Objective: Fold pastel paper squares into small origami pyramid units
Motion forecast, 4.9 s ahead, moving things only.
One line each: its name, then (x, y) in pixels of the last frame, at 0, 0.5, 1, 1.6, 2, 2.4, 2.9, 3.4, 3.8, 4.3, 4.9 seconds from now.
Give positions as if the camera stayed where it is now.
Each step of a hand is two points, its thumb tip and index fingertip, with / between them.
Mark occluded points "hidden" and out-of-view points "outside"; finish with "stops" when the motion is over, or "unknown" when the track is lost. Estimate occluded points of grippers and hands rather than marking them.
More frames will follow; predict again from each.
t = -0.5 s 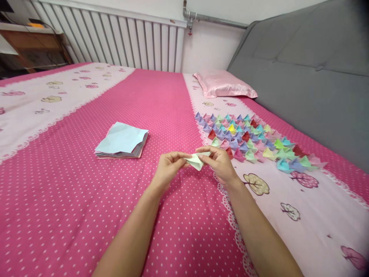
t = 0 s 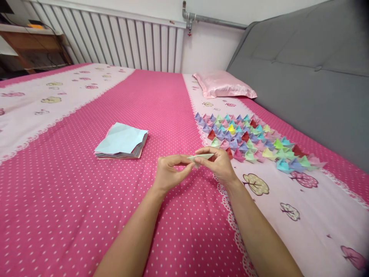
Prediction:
pale green folded origami paper: (199, 158) (198, 157) (200, 158) (197, 158) (194, 159) (191, 155) (193, 158) (202, 154) (201, 154) (201, 157) (189, 160)
left hand: (193, 165)/(196, 164) (192, 161)/(185, 151) (191, 160)/(194, 157) (197, 165)/(197, 159) (191, 162)/(195, 163) (184, 158)/(190, 152) (187, 161)/(192, 152) (190, 168)/(192, 145) (196, 164)/(196, 148) (193, 163)/(200, 157) (186, 161)/(193, 151)
right hand: (195, 160)/(196, 154) (197, 159)/(197, 157) (197, 160)/(197, 157) (197, 157)/(198, 156) (197, 158)/(196, 144) (204, 150)/(201, 140) (198, 156)/(197, 146) (197, 156)/(197, 146) (196, 157)/(195, 149) (194, 157)/(198, 145) (195, 159)/(185, 150)

